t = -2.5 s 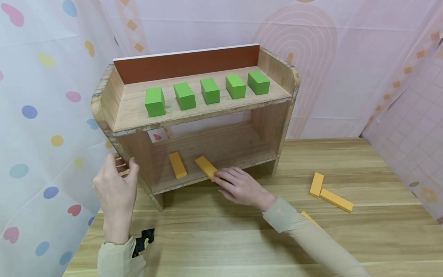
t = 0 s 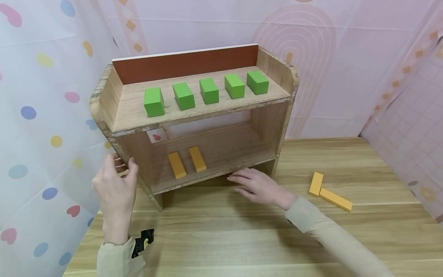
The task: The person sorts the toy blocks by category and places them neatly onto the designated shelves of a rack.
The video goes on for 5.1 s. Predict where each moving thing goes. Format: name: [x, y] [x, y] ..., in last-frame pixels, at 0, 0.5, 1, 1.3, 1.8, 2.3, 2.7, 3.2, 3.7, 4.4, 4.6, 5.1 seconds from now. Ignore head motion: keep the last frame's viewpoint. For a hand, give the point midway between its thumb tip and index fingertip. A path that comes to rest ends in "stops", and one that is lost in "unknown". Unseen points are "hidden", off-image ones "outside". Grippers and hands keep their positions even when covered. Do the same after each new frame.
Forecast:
orange rectangular block: [312, 225] [312, 225] [312, 225] [312, 225] [310, 226] [300, 218] [294, 218] [285, 207] [282, 202] [266, 186] [262, 182] [250, 174]
right hand: [222, 184] [253, 189] [277, 204] [286, 211] [287, 212] [283, 205] [283, 209] [278, 205] [275, 201] [262, 186] [258, 182] [246, 176]

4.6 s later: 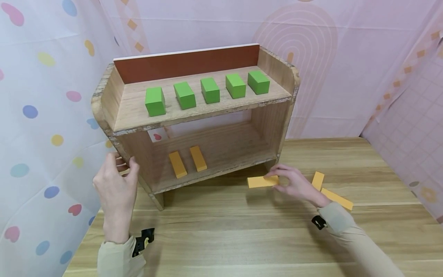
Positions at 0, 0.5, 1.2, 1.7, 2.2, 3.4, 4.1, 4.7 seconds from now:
orange rectangular block: [263, 182] [251, 174] [233, 167] [227, 163] [226, 164] [219, 158] [217, 155] [216, 154]
right hand: [259, 182] [246, 175] [228, 170] [220, 169] [220, 174] [211, 174] [207, 172] [208, 172]

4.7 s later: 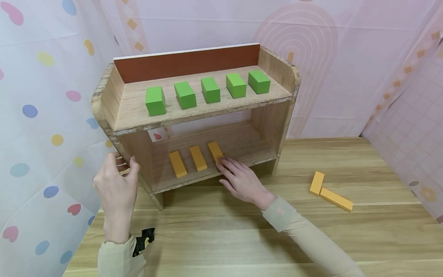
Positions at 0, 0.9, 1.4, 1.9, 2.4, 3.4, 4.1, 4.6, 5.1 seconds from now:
orange rectangular block: [317, 183] [317, 183] [317, 183] [317, 183] [317, 183] [307, 181] [299, 177] [290, 171] [279, 166]
right hand: [209, 172] [245, 170] [280, 170] [299, 174] [303, 176] [298, 180] [292, 176] [283, 171] [274, 167]

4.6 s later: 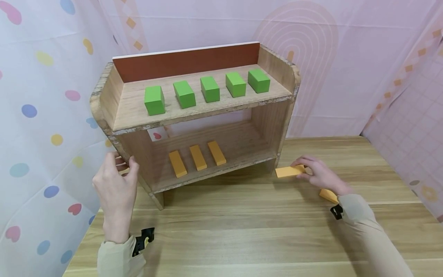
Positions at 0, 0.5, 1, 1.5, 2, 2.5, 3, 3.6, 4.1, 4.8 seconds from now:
orange rectangular block: [290, 171] [279, 166] [263, 164] [253, 161] [247, 159] [245, 158] [242, 156] [241, 155] [236, 151] [233, 148]
right hand: [283, 171] [274, 167] [257, 165] [246, 164] [239, 162] [241, 163] [236, 167] [233, 169] [228, 167] [226, 167]

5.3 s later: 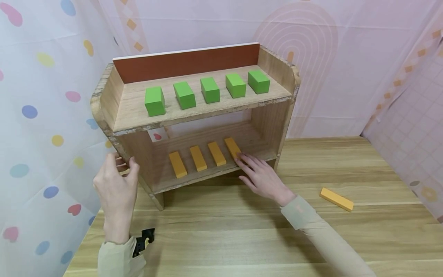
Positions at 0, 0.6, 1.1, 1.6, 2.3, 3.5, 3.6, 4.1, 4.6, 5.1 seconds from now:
orange rectangular block: [336, 199] [336, 199] [336, 199] [336, 199] [335, 199] [318, 194] [316, 194] [300, 192] [284, 183] [275, 173]
right hand: [227, 167] [242, 167] [268, 165] [293, 179] [313, 194] [307, 195] [305, 195] [289, 191] [274, 184] [266, 174]

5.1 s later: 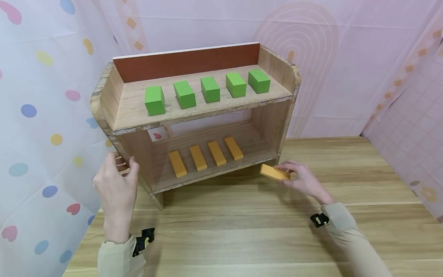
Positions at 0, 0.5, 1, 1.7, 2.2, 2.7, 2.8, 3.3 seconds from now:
orange rectangular block: [276, 173] [269, 163] [261, 159] [255, 157] [252, 154] [250, 147] [250, 147] hidden
right hand: [266, 174] [262, 166] [252, 162] [251, 164] [247, 163] [243, 161] [242, 160] unknown

